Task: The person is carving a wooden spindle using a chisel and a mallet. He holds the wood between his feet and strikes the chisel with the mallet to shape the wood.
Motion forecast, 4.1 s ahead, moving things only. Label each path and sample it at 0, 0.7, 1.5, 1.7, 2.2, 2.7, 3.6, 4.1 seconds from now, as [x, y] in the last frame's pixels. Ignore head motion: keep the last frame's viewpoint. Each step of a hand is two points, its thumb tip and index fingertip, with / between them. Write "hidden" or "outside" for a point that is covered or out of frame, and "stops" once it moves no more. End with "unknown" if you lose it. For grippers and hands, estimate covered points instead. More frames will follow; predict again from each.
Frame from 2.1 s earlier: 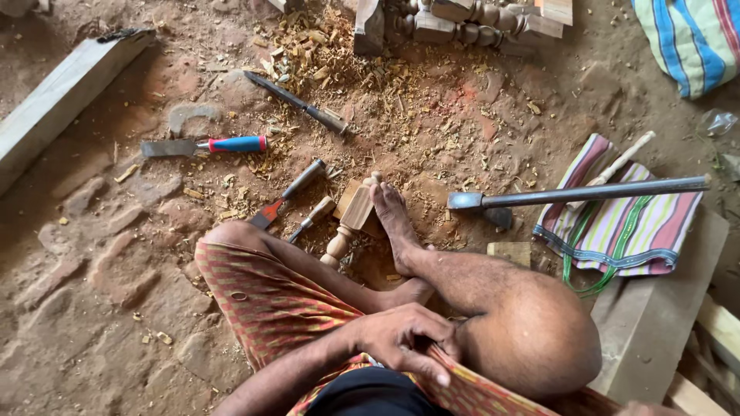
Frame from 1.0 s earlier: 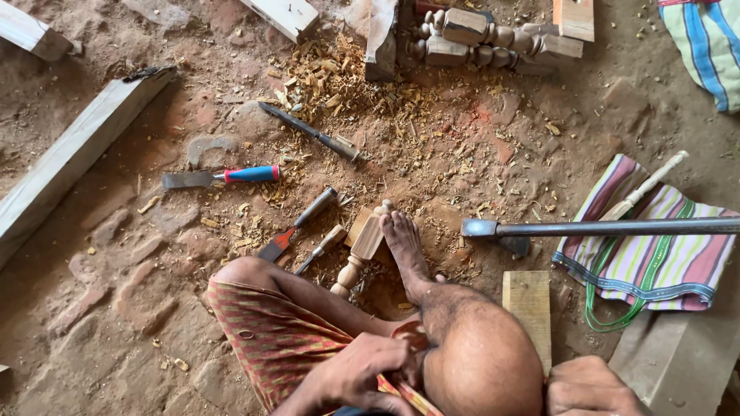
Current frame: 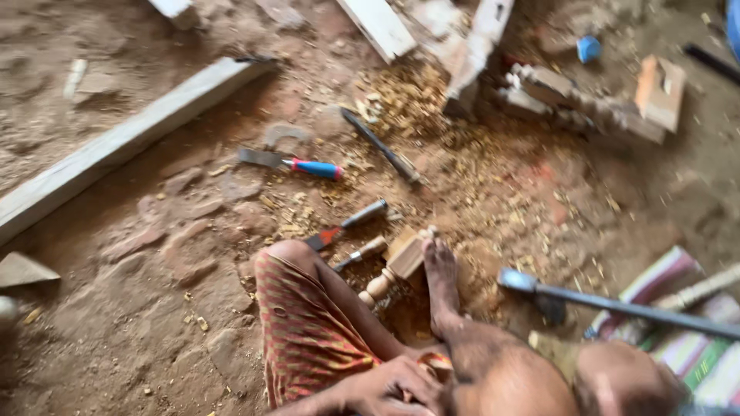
wide chisel with red and steel blade: [342, 226] [336, 232] [390, 217] [404, 227] [405, 228] [426, 211] [394, 237] [400, 226]
adze hammer with long dark handle: [607, 305] [607, 305] [607, 305] [607, 305] [607, 305] [607, 305] [607, 305] [643, 312]
left hand: outside [367, 217]/[367, 208] [422, 241]/[443, 226] [428, 242]/[454, 217] [346, 182]/[368, 157] [286, 303]/[270, 313] [429, 266]/[449, 253] [424, 234]/[407, 227]
right hand: [573, 365]/[580, 374] [424, 308]/[417, 309] [437, 256]/[449, 243] [439, 275]/[435, 256] [439, 272]/[443, 256] [439, 268]/[443, 257] [447, 284]/[434, 273] [428, 255]/[428, 238]

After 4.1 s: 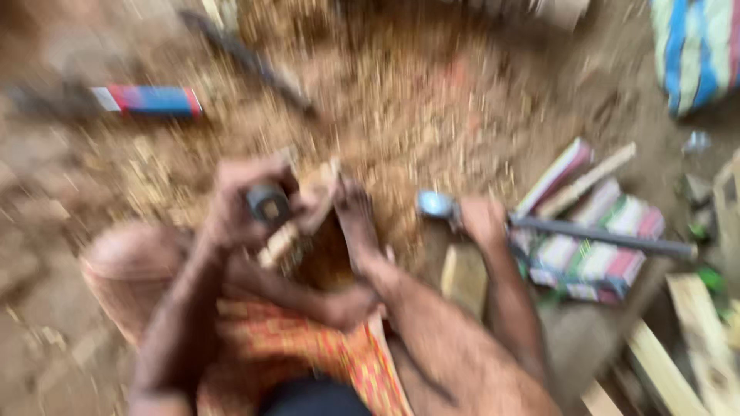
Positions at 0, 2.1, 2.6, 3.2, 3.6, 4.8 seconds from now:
wide chisel with red and steel blade: [271, 206] hidden hidden [306, 142] [303, 152] [311, 158]
adze hammer with long dark handle: [543, 228] [427, 230] [427, 235] [497, 197] [473, 98] [476, 113]
right hand: [333, 202]/[331, 180] [327, 198]/[338, 179] [329, 200]/[347, 177] [445, 227]/[468, 237] [420, 155]/[425, 152] [388, 185]/[407, 158]

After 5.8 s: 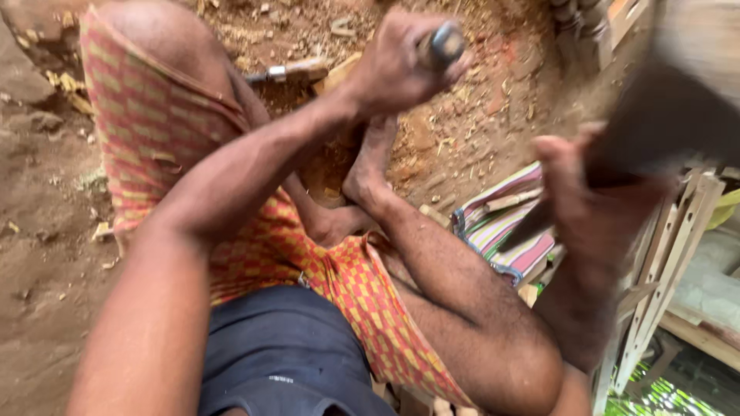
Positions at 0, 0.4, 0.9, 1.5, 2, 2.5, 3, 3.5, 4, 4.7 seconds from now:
wide chisel with red and steel blade: [437, 49] [423, 50] [424, 51] [398, 55] [377, 59] [425, 77] [279, 69] [297, 73] [295, 84] [433, 73]
adze hammer with long dark handle: [630, 144] [658, 201] [609, 170] [496, 111] [501, 201] [490, 192] [478, 169] [475, 175] [478, 197] [477, 232]
left hand: [471, 59]/[450, 58] [453, 64]/[433, 52] [452, 65]/[435, 48] [439, 86]/[449, 55] [412, 90]/[391, 80] [447, 90]/[433, 75] [332, 117]/[332, 71] [350, 120]/[347, 86] [348, 106]/[352, 81] [455, 108]/[446, 79]
right hand: [549, 137]/[568, 143] [617, 165]/[675, 151] [646, 116]/[624, 151] [481, 125]/[491, 110] [440, 124]/[423, 104] [417, 123]/[406, 111] [455, 144]/[459, 147] [454, 157]/[463, 153] [389, 79]/[380, 71] [401, 108]/[397, 94]

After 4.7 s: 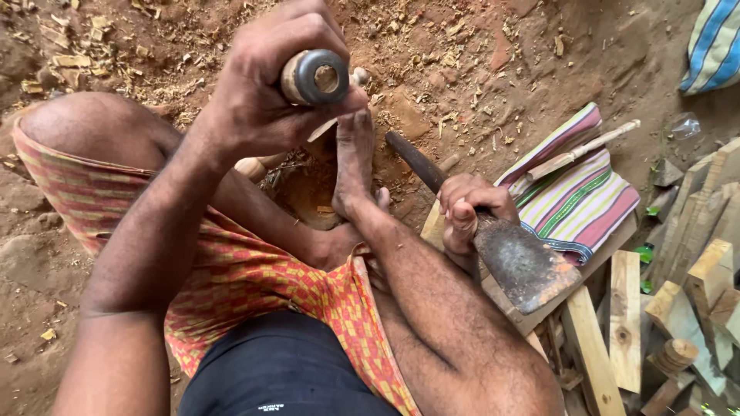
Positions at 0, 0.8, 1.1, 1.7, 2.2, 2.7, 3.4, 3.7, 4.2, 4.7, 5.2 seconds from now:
wide chisel with red and steel blade: [312, 79] [245, 110] [251, 109] [343, 119] [349, 101] [403, 105] [386, 112] [406, 118] [411, 140] [419, 117] [406, 127]
adze hammer with long dark handle: [486, 225] [477, 197] [487, 210] [499, 232] [502, 230] [504, 235] [506, 240] [508, 239] [554, 241] [511, 242] [563, 266]
left hand: [360, 107]/[332, 79] [327, 146]/[307, 113] [332, 126]/[309, 113] [396, 148]/[355, 134] [395, 127]/[364, 116] [438, 136]/[412, 107] [425, 140]/[398, 120] [435, 146]/[419, 120] [425, 156]/[424, 124] [434, 138]/[432, 112] [418, 142]/[417, 119]
right hand: [346, 111]/[359, 88] [357, 112]/[361, 83] [347, 122]/[358, 97] [345, 133]/[356, 124] [342, 135]/[357, 138] [489, 212]/[489, 206] [495, 217]/[496, 209] [496, 214]/[498, 208] [539, 226]/[555, 214] [469, 204]/[498, 204] [542, 227]/[588, 230]

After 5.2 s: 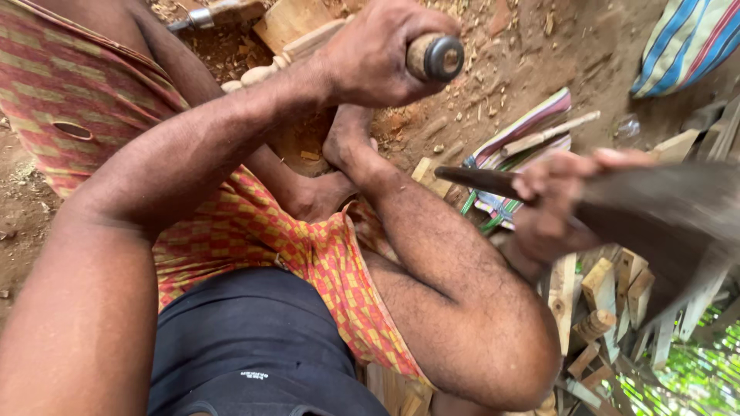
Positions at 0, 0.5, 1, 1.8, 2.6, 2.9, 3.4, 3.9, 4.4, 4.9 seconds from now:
wide chisel with red and steel blade: [431, 58] [453, 41] [426, 60] [427, 58] [422, 89] [424, 56] [419, 70] [395, 61] [407, 71] outside
adze hammer with long dark handle: [590, 202] [568, 162] [611, 197] [589, 161] [543, 132] [563, 157] [557, 175] [530, 142] [513, 130] [503, 135]
left hand: [440, 78]/[446, 50] [460, 70]/[465, 38] [434, 80]/[441, 54] [431, 79]/[437, 57] [434, 97]/[429, 87] [440, 77]/[441, 57] [429, 96]/[426, 78] [428, 83]/[409, 68] [424, 91]/[410, 77] outside
right hand: [575, 163]/[619, 167] [503, 111]/[520, 120] [642, 149]/[649, 148] [535, 122]/[571, 120] [490, 136]/[504, 122] [495, 131]/[508, 132] [490, 150]/[522, 130] [461, 143]/[488, 123] [475, 137]/[490, 132] [462, 103]/[482, 102]

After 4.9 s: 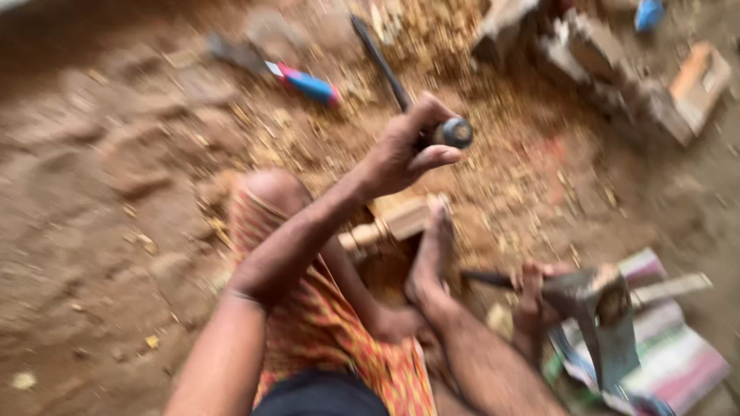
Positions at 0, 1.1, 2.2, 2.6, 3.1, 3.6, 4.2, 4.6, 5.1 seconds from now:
wide chisel with red and steel blade: [449, 134] [309, 169] stops
adze hammer with long dark handle: [567, 295] [546, 284] [556, 343] [552, 331] [558, 344] [561, 346] [638, 317] [566, 309] [562, 348]
narrow chisel with wooden handle: hidden hidden hidden [460, 211] [463, 223] [468, 234] [457, 231] [441, 185] [462, 212]
left hand: [460, 160]/[454, 126] [359, 187]/[359, 180] unknown
right hand: [523, 264]/[541, 264] [505, 255]/[526, 257] [437, 218]/[440, 208] [424, 228]/[439, 222] [529, 327]/[556, 327] [539, 329]/[567, 332] [709, 376]/outside [415, 227]/[430, 221] [416, 238]/[425, 233]

